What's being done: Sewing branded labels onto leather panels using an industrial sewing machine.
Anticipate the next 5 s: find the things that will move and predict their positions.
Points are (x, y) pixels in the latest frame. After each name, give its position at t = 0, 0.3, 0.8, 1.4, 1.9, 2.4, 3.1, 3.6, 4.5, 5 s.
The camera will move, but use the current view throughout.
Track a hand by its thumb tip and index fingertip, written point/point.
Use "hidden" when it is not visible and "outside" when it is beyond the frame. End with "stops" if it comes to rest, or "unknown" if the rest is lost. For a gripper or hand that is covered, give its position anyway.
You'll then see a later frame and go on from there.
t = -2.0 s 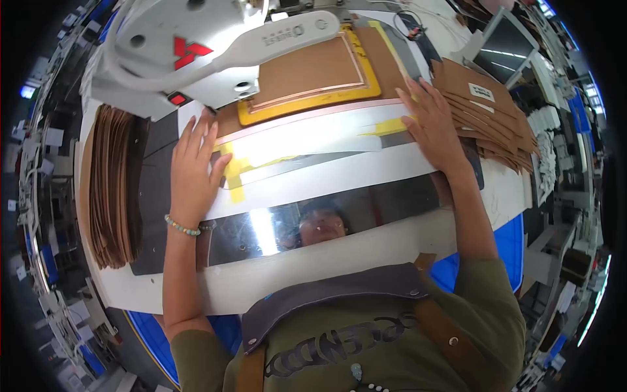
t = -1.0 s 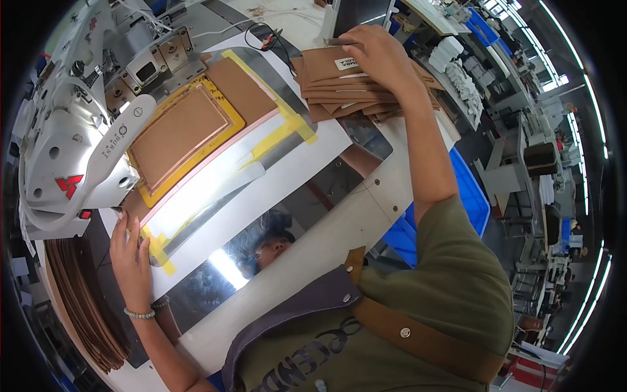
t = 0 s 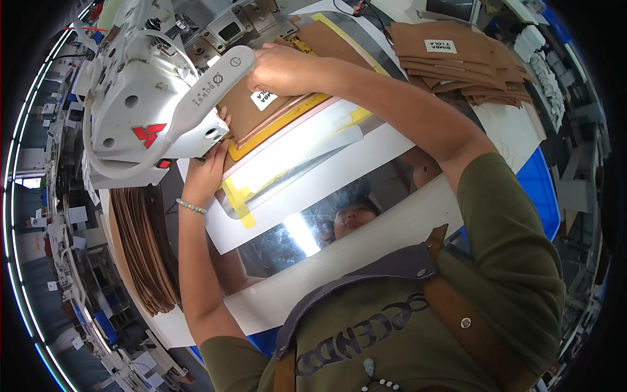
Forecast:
large brown leather panel: (280, 94) (280, 94) (280, 94) (280, 94) (280, 94) (281, 112) (293, 133) (295, 131) (292, 134) (284, 133)
small brown piece with white label: (266, 95) (274, 93) (273, 90) (272, 83) (267, 84) (277, 111) (291, 134) (293, 132) (289, 135) (285, 132)
left hand: (228, 139)/(229, 121) (215, 143)/(217, 126) (222, 125)/(225, 108) (223, 136)/(221, 113) (222, 134)/(221, 116) (196, 154)/(197, 147) (241, 179)/(245, 163) (269, 169)/(269, 140) (289, 158)/(281, 132) (306, 145)/(298, 120)
right hand: (260, 91)/(261, 90) (261, 121)/(248, 123) (264, 129)/(245, 140) (259, 125)/(244, 136) (265, 121)/(249, 132) (254, 121)/(244, 126) (283, 139)/(270, 140) (343, 102)/(321, 90) (339, 104)/(331, 100) (333, 104)/(317, 98)

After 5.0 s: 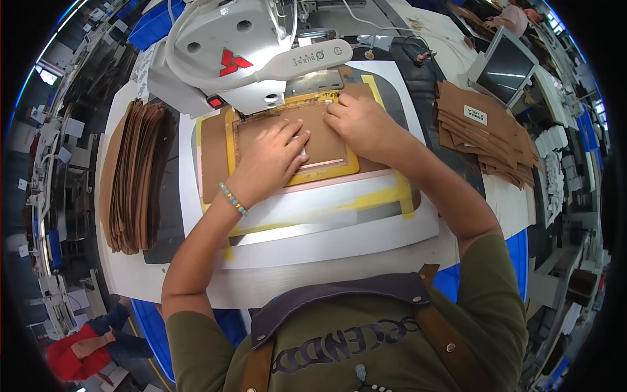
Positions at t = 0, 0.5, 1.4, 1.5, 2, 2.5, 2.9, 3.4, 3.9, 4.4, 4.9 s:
large brown leather panel: (290, 139) (278, 137) (249, 137) (250, 136) (248, 133) (240, 119) (236, 104) (234, 91) (230, 97) (245, 97) (304, 82)
small brown piece with white label: (290, 139) (279, 137) (249, 137) (250, 136) (247, 133) (239, 120) (233, 104) (233, 95) (224, 100) (246, 94) (306, 80)
left hand: (304, 156)/(306, 133) (309, 143)/(311, 122) (263, 169)/(272, 144) (270, 178)/(281, 150) (271, 178)/(282, 148) (268, 162)/(276, 133) (263, 138)/(269, 112) (243, 114)/(249, 103) (162, 133)/(157, 116) (182, 128)/(183, 118) (243, 108)/(237, 107)
right hand: (343, 130)/(331, 119) (334, 125)/(324, 118) (305, 136)/(284, 130) (309, 138)/(282, 127) (305, 145)/(287, 130) (296, 142)/(280, 131) (292, 134)/(273, 124) (320, 132)/(300, 118) (320, 126)/(302, 116) (274, 171)/(259, 160) (305, 135)/(307, 134)

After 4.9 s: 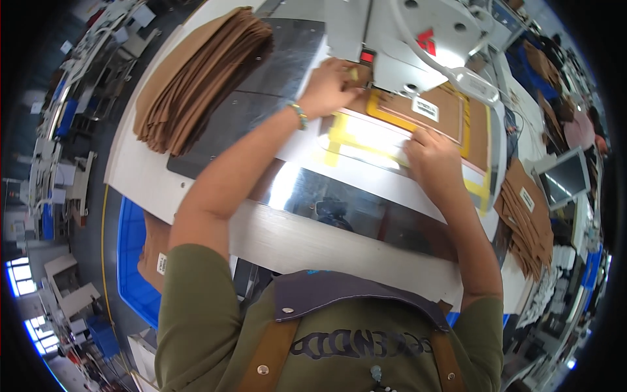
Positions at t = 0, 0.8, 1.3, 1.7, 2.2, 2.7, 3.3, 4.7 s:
large brown leather panel: (419, 106) (143, 177) (168, 252) (166, 252) (168, 251) hidden hidden hidden
small brown piece with white label: (424, 106) (142, 186) (161, 258) (163, 258) (164, 253) hidden hidden hidden
thin white sheet: hidden (423, 121) (423, 121) (423, 121) (423, 121) (441, 116) (428, 110) (434, 113)
left hand: (357, 93)/(349, 88) (114, 249)/(99, 233) (153, 285)/(140, 281) (186, 269)/(174, 252) (175, 251)/(152, 238) (198, 150)/(207, 128) (361, 150)/(360, 116) (355, 143)/(356, 114)
right hand: (410, 152)/(412, 152) (432, 151)/(427, 147) (428, 154)/(422, 149) (427, 159)/(422, 153) (421, 167)/(416, 161) (437, 116)/(424, 111) (407, 120)/(398, 118) (453, 134)/(447, 137)

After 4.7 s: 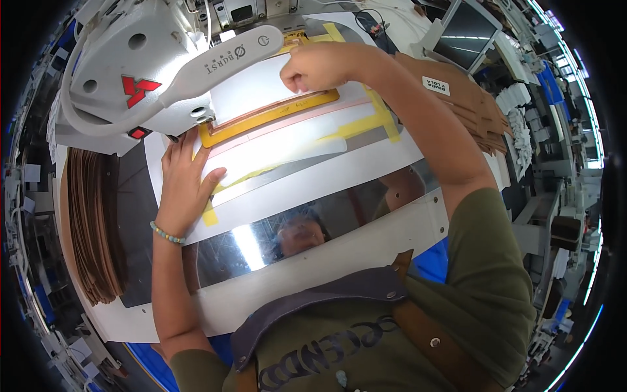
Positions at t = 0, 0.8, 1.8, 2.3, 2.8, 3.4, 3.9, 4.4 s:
large brown leather panel: (72, 223) (70, 228) (63, 205) (117, 249) (132, 215) (146, 181) (252, 93) (267, 89)
left hand: (222, 169)/(207, 141) (76, 206)/(71, 202) (92, 200)/(86, 180) outside/(60, 350) unknown
right hand: (307, 81)/(303, 89) (352, 64)/(341, 67) (341, 73)/(328, 75) (254, 185)/(240, 185) (225, 176)/(223, 174) (243, 163)/(240, 162) (361, 100)/(355, 96) (359, 119)/(359, 97)

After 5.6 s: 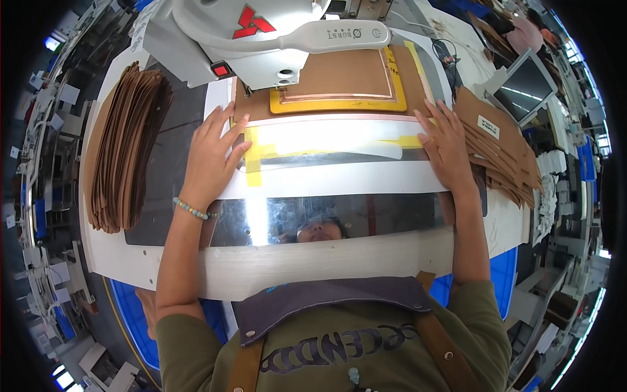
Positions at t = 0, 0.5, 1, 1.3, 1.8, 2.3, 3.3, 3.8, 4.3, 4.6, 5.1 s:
large brown leather panel: (335, 77) (341, 82) (341, 82) (341, 82) (341, 82) (341, 82) (341, 82) (341, 82) (341, 82) (341, 82) (338, 95)
small brown piece with white label: (489, 124) (489, 125) (482, 122) (486, 109) (444, 83) (335, 75) (332, 78) (325, 78) (324, 73) (325, 72) (325, 89)
left hand: (245, 143)/(242, 118) (221, 344)/(190, 349) unknown
right hand: (420, 136)/(418, 114) (475, 116)/(475, 103) (483, 121)/(489, 121) (487, 109)/(492, 108) (448, 85)/(453, 84) (346, 68)/(338, 67) (313, 87)/(304, 84) (309, 100)/(284, 100) (306, 93)/(282, 97) (304, 94)/(283, 99) (309, 89)/(289, 85)

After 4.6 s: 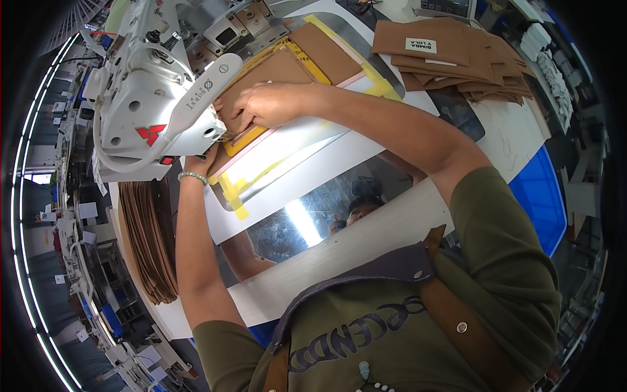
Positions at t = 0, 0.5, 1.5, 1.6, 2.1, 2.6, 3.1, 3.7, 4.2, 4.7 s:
large brown leather panel: (271, 92) (277, 107) (289, 130) (291, 130) (290, 130) (284, 134) (261, 150) (238, 172) (222, 184) (219, 184)
small brown piece with white label: (265, 90) (273, 104) (290, 129) (290, 129) (291, 130) (285, 133) (263, 147) (241, 166) (227, 177) (223, 179)
left hand: (213, 136)/(212, 125) (205, 146)/(201, 135) (256, 174)/(257, 150) (261, 171)/(261, 145) (266, 170)/(263, 143) (278, 159)/(270, 136) (284, 160)/(278, 138) (266, 158)/(264, 138) (236, 170)/(236, 155) (255, 207)/(252, 182)
right hand: (253, 122)/(241, 136) (256, 116)/(241, 121) (336, 98)/(317, 94) (341, 100)/(319, 91) (337, 100)/(324, 95) (334, 100)/(314, 93) (310, 115)/(291, 108) (332, 196)/(295, 203) (429, 388)/outside (288, 185)/(267, 171)

